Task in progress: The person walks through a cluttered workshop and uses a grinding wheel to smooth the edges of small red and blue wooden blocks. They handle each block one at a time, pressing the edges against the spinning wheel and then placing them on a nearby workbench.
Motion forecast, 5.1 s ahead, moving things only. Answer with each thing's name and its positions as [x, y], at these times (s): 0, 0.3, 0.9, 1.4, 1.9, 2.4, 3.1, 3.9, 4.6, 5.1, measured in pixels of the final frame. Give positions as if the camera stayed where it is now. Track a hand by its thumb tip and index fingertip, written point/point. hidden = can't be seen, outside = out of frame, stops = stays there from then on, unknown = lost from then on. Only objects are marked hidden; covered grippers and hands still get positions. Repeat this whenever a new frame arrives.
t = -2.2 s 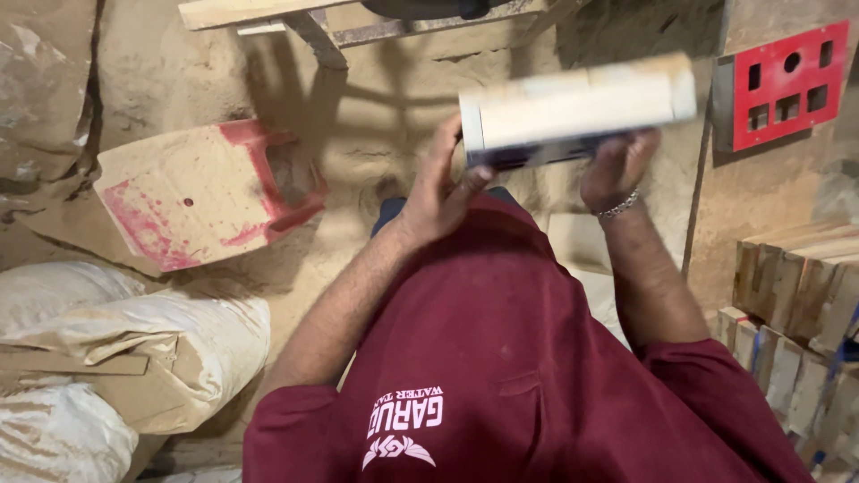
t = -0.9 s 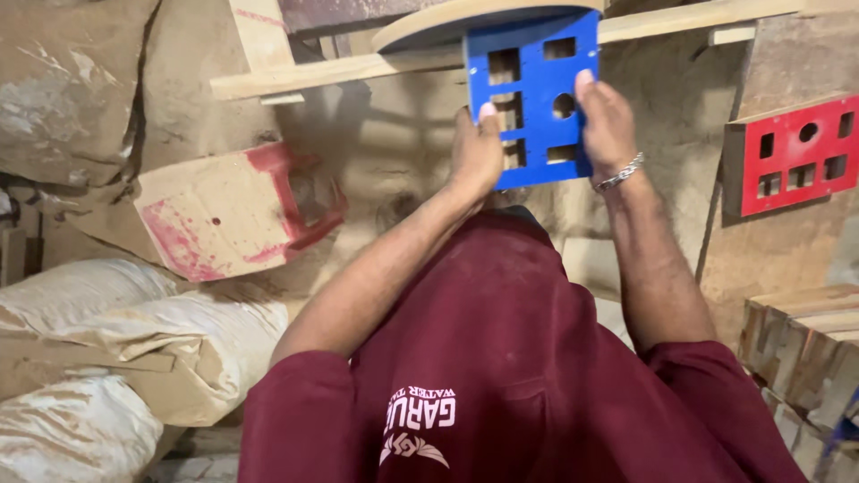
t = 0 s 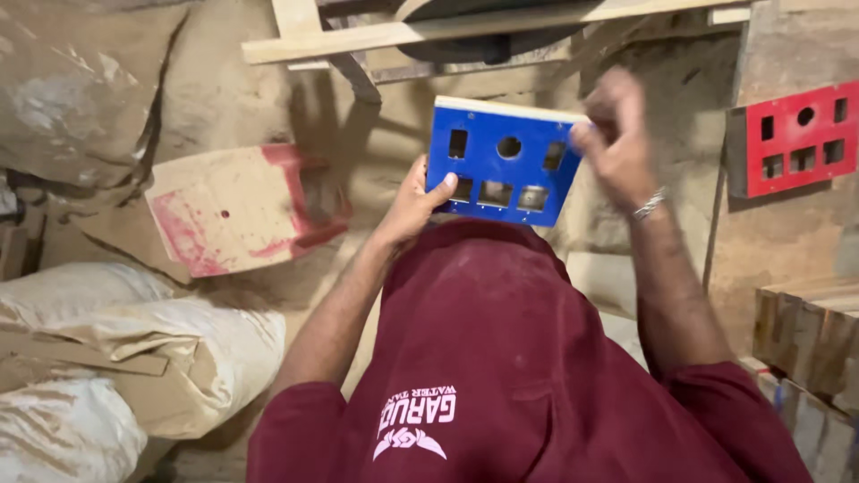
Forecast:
blue-faced wooden switch box: [503, 161] [450, 90] [431, 69] [544, 56] [665, 55] [497, 101] [487, 59] [549, 184] [444, 88] [491, 90]
left hand: [459, 169]/[459, 150] [400, 104]/[410, 111] [380, 77]/[397, 99] [494, 65]/[496, 88] [590, 85]/[578, 70] [448, 126]/[453, 131] [431, 67]/[440, 77] [512, 184]/[514, 154] [395, 92]/[417, 109] [450, 97]/[460, 112]
right hand: [569, 116]/[595, 71] [510, 69]/[499, 71] [496, 39]/[488, 68] [618, 24]/[596, 42] [733, 55]/[719, 42] [573, 81]/[555, 79] [560, 24]/[548, 70] [576, 156]/[583, 123] [490, 63]/[469, 88] [543, 65]/[524, 81]

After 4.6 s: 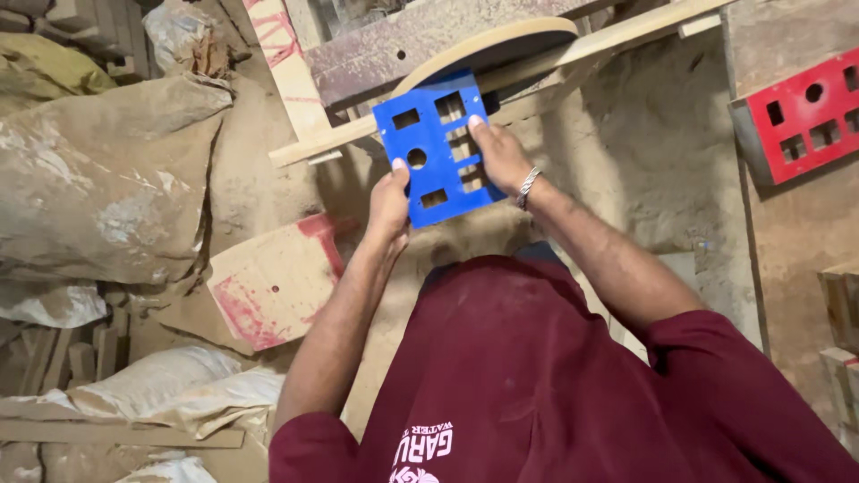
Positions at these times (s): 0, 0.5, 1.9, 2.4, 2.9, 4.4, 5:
blue-faced wooden switch box: [440, 148] [484, 138] [454, 143] [468, 140] [567, 122] [749, 234] [832, 136]
left hand: [398, 160]/[420, 170] [448, 153]/[460, 162] [425, 166]/[434, 165] [432, 145]/[440, 161] [528, 153]/[528, 145] [673, 213]/[681, 225] [828, 112]/[813, 89]
right hand: [475, 119]/[462, 143] [525, 108]/[512, 123] [496, 126]/[484, 141] [510, 106]/[502, 139] [603, 118]/[598, 101] [847, 266]/outside [819, 183]/[835, 180]

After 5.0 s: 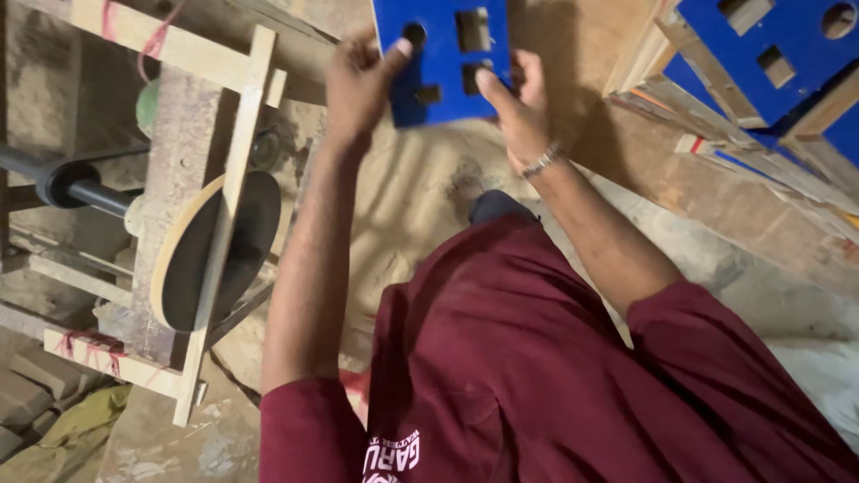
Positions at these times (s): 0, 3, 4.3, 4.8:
large patchy wooden box: hidden hidden [625, 153] [507, 200]
left hand: [406, 57]/[392, 35] [565, 212]/[543, 206] unknown
right hand: [479, 88]/[497, 62] [574, 164]/[575, 158] [640, 130]/[645, 133] [531, 150]/[538, 128]

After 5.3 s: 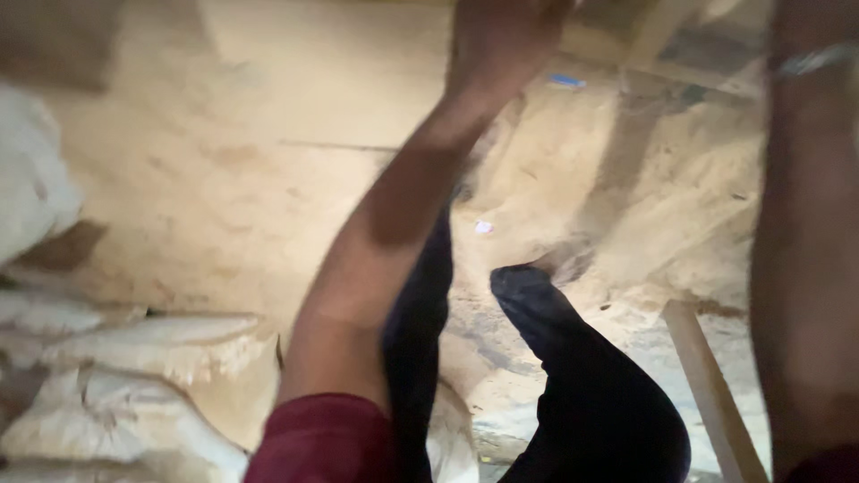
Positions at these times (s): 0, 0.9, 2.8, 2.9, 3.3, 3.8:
large patchy wooden box: [658, 38] outside stops
small pale wooden box: [342, 81] [436, 25] hidden hidden outside outside
left hand: [534, 24]/outside [417, 48]/[370, 17] unknown
right hand: [564, 66]/outside [514, 122]/[580, 34] [842, 99]/outside [838, 95]/outside [550, 392]/[585, 354] unknown

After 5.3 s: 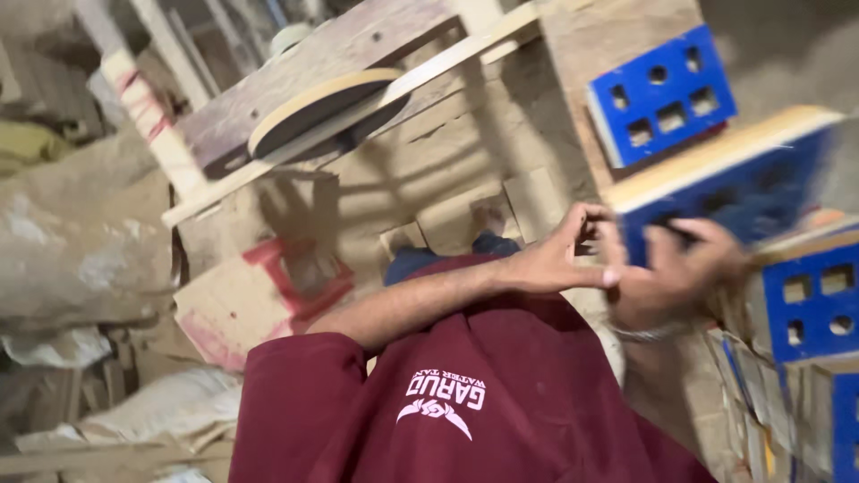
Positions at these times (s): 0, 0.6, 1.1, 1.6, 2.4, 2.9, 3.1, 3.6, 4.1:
blue-faced wooden switch box: [725, 188] [399, 216] [307, 179] [385, 146] [433, 200] [326, 184] [304, 184] [396, 149] [477, 101]
left hand: [602, 270]/[597, 210] [327, 236]/[339, 223] [253, 205]/[281, 203] [334, 167]/[353, 173] [346, 264]/[326, 227] [272, 214]/[297, 211] [257, 211]/[283, 212] [335, 173]/[352, 182] [412, 146]/[406, 152]
right hand: [614, 229]/[648, 243] [408, 194]/[403, 191] [346, 150]/[353, 172] [413, 110]/[412, 131] [455, 218]/[441, 180] [356, 158]/[360, 166] [336, 152]/[342, 165] [419, 116]/[422, 131] [482, 84]/[493, 88]

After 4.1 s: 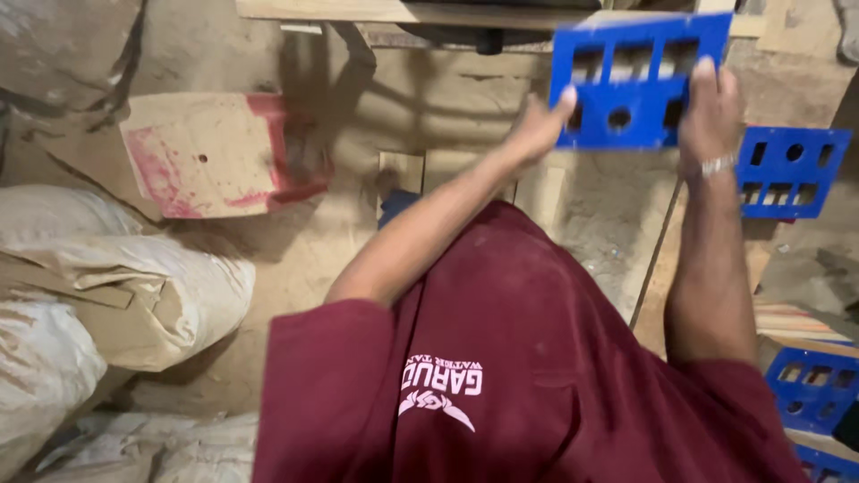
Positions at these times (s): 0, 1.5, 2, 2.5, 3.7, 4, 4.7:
blue-faced wooden switch box: [638, 83] [495, 87] [597, 83] [518, 138] [569, 82] [542, 172] [421, 72]
left hand: [569, 92]/[543, 93] [452, 64]/[465, 82] [558, 73]/[565, 87] [464, 146]/[466, 119] [527, 62]/[524, 77] [504, 163]/[484, 104] [363, 69]/[382, 85]
right hand: [694, 73]/[684, 83] [546, 59]/[525, 76] [654, 61]/[622, 75] [565, 142]/[560, 120] [620, 57]/[596, 80] [567, 152]/[581, 132] [485, 60]/[461, 80]

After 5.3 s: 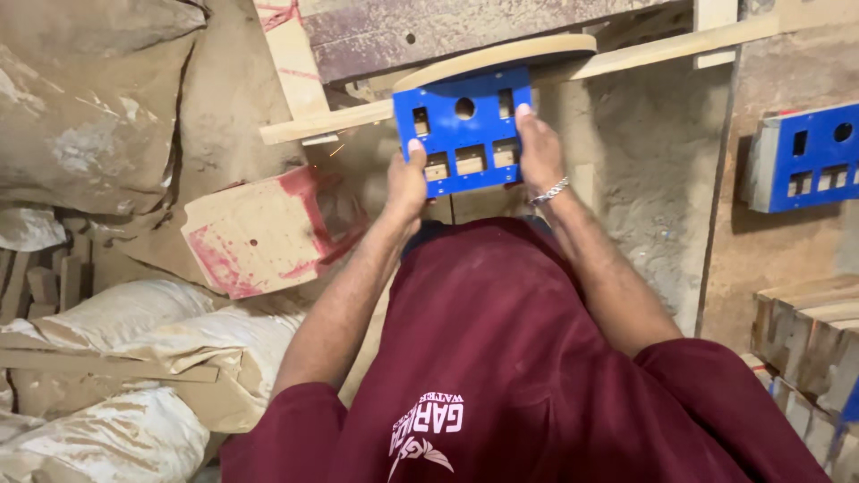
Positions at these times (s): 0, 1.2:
blue-faced wooden switch box: [466, 131] [538, 179]
left hand: [416, 140]/[434, 149] [477, 209]/[469, 176]
right hand: [527, 109]/[507, 129] [603, 183]/[592, 153]

